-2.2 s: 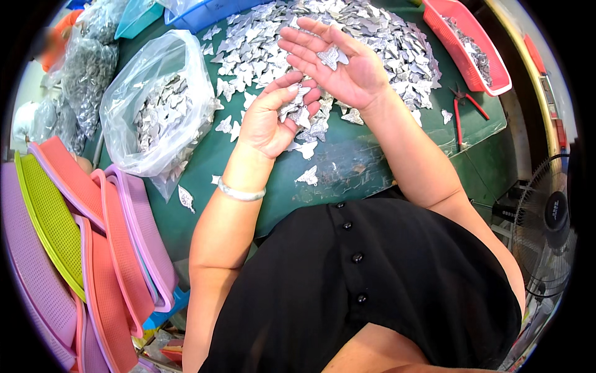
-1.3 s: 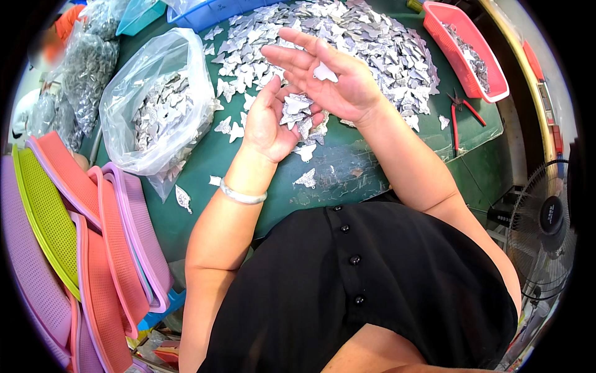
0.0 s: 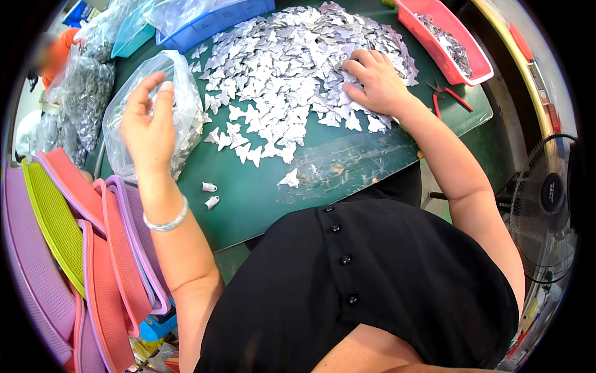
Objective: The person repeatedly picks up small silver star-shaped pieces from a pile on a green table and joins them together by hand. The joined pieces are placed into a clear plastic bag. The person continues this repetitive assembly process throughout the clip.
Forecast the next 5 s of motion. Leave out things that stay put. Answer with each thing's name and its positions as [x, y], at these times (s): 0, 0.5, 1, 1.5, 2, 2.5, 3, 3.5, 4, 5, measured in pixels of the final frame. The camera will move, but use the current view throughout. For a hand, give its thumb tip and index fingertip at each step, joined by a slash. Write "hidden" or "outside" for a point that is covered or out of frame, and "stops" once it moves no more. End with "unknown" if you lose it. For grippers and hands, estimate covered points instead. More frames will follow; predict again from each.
handful of silver butterfly-shaped pieces: hidden hidden [342, 57] [292, 82] [291, 79] [295, 73] [295, 68] [298, 63] [304, 61] [400, 82]
silver butterfly-shaped piece: hidden hidden hidden hidden hidden hidden [279, 100] [283, 100] [289, 102] [440, 118]
left hand: [167, 86]/[163, 77] [263, 94]/[261, 83] [271, 96]/[272, 89] [263, 91]/[270, 82] [274, 90]/[274, 86] [276, 96]/[280, 87] [277, 98]/[286, 88] [272, 98]/[286, 90] [277, 101]/[286, 90] [417, 114]/[418, 107]
right hand: [347, 86]/[346, 65] [347, 90]/[347, 75] [327, 34]/[328, 38] [295, 56]/[278, 61] [304, 49]/[279, 58] [314, 46]/[285, 54] [315, 46]/[289, 52] [316, 41]/[292, 47] [317, 38]/[294, 44] [412, 61]/[397, 56]

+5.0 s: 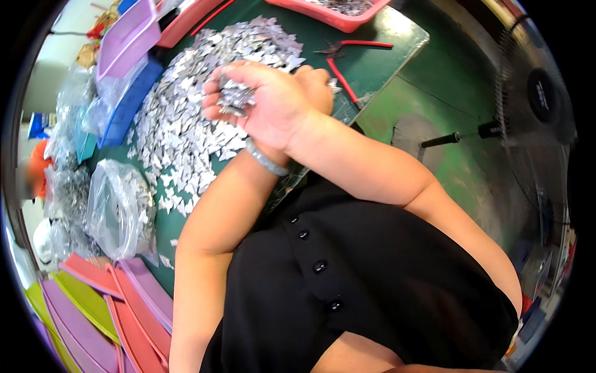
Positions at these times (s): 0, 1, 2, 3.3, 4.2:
handful of silver butterfly-shaped pieces: [235, 96] [173, 148] [175, 148] [188, 162] [170, 165]
silver butterfly-shaped piece: [333, 86] [312, 99] stops
left hand: [325, 89]/[323, 81] [162, 170]/[176, 155] [167, 180]/[165, 167] [183, 162]/[178, 159] [150, 165]/[160, 156]
right hand: [232, 67]/[217, 75] [164, 129]/[158, 138] [167, 139]/[161, 140] [164, 141]/[169, 162] [171, 161]/[171, 159]

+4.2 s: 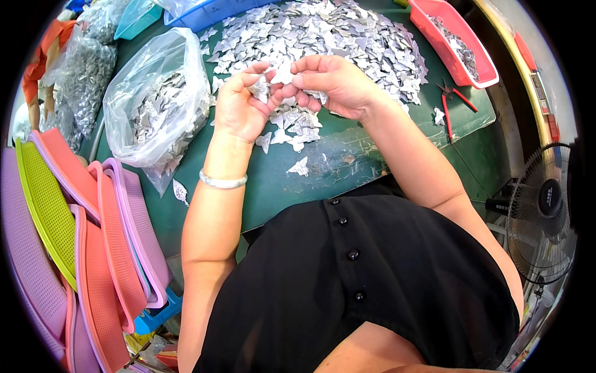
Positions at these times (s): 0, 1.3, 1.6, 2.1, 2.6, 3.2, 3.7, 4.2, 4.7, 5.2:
handful of silver butterfly-shaped pieces: [279, 82] [292, 90] [286, 105] [289, 105] [277, 101] [286, 92] [298, 93] [297, 91] [171, 64] hidden
left hand: [250, 67]/[266, 67] [282, 82]/[290, 76] [278, 79]/[291, 80] [278, 75]/[296, 80] [268, 75]/[282, 75] [278, 85]/[283, 69] [294, 82]/[297, 69] [298, 81]/[301, 76] [152, 60]/[165, 45] [146, 80]/[145, 70]
right hand: [296, 78]/[288, 77] [316, 79]/[292, 43] [309, 78]/[290, 45] [313, 75]/[293, 48] [307, 107]/[296, 98] [316, 69]/[310, 75] [317, 70]/[315, 78] [316, 73]/[299, 80] [343, 58]/[309, 53] [415, 24]/[411, 6]

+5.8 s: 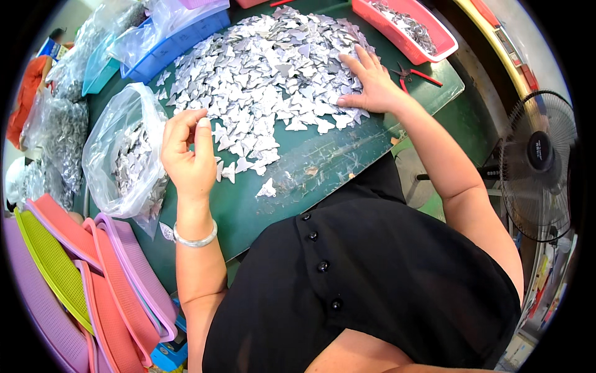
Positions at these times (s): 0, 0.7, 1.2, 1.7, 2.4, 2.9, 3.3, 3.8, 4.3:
handful of silver butterfly-shaped pieces: hidden hidden hidden [271, 79] [250, 93] [247, 95] [244, 95] [271, 87] [273, 78]
left hand: [203, 123]/[206, 113] [218, 123]/[221, 119] [218, 124]/[221, 119] [225, 121]/[230, 110] [259, 124]/[229, 107] [239, 123]/[239, 117] [252, 120]/[243, 120] outside/[322, 0] [238, 15]/[240, 17]
right hand: [344, 100]/[346, 57] [331, 86]/[333, 71] [346, 58]/[346, 59] [267, 51]/[248, 61] [262, 58]/[230, 76] [263, 56]/[228, 75] [258, 58]/[226, 79] [280, 59]/[267, 69] [286, 51]/[273, 62]

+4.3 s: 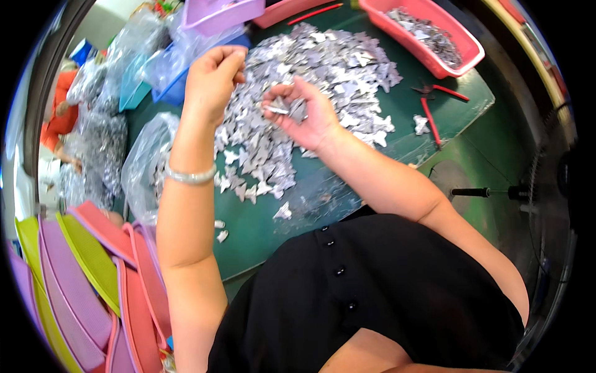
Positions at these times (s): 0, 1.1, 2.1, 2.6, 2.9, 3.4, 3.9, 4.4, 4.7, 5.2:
handful of silver butterfly-shaped pieces: [287, 107] [282, 123] [283, 127] [287, 134] [260, 147] [264, 162] [261, 145] [272, 162] [274, 157] [271, 151]
left hand: [242, 52]/[247, 51] [247, 141]/[248, 132] [250, 147]/[246, 138] [261, 137]/[262, 131] [240, 137]/[258, 133] [258, 139]/[265, 139] [284, 138]/[278, 139] [269, 135]/[274, 146] [267, 132]/[276, 139] [292, 142]/[284, 127]
right hand: [298, 78]/[285, 92] [284, 96]/[262, 104] [284, 111]/[257, 95] [277, 119]/[252, 97] [282, 101]/[255, 96] [289, 84]/[251, 99] [286, 87]/[248, 104] [293, 81]/[254, 97] [288, 86]/[254, 98] [288, 85]/[255, 99]

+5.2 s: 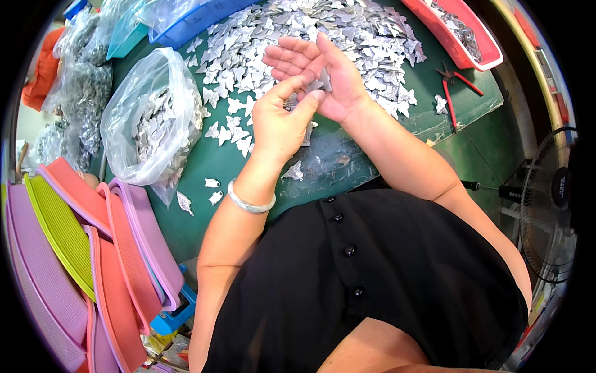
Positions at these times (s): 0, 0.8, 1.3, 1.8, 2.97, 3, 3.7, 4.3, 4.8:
handful of silver butterfly-shaped pieces: [292, 101] [286, 110] [268, 116] [277, 116] hidden hidden hidden hidden hidden
handful of silver butterfly-shaped pieces: hidden hidden hidden hidden hidden hidden hidden [302, 34] [281, 73]
silver butterfly-shaped piece: [319, 86] [318, 166] [317, 155] [298, 88] hidden hidden hidden hidden hidden
left hand: [318, 93]/[309, 76] [263, 79]/[291, 86] [231, 93]/[272, 84] [232, 94]/[285, 84] [143, 131]/[138, 117] [148, 139]/[142, 125] [218, 193]/[211, 181] [262, 104]/[261, 96] [264, 86]/[259, 82]
right hand: [325, 33]/[281, 41] [294, 55]/[273, 56] [331, 156]/[326, 150] [304, 81]/[294, 79] [319, 58]/[310, 36] [319, 58]/[309, 38] [320, 53]/[311, 42] [301, 23]/[284, 21] [287, 46]/[266, 55]

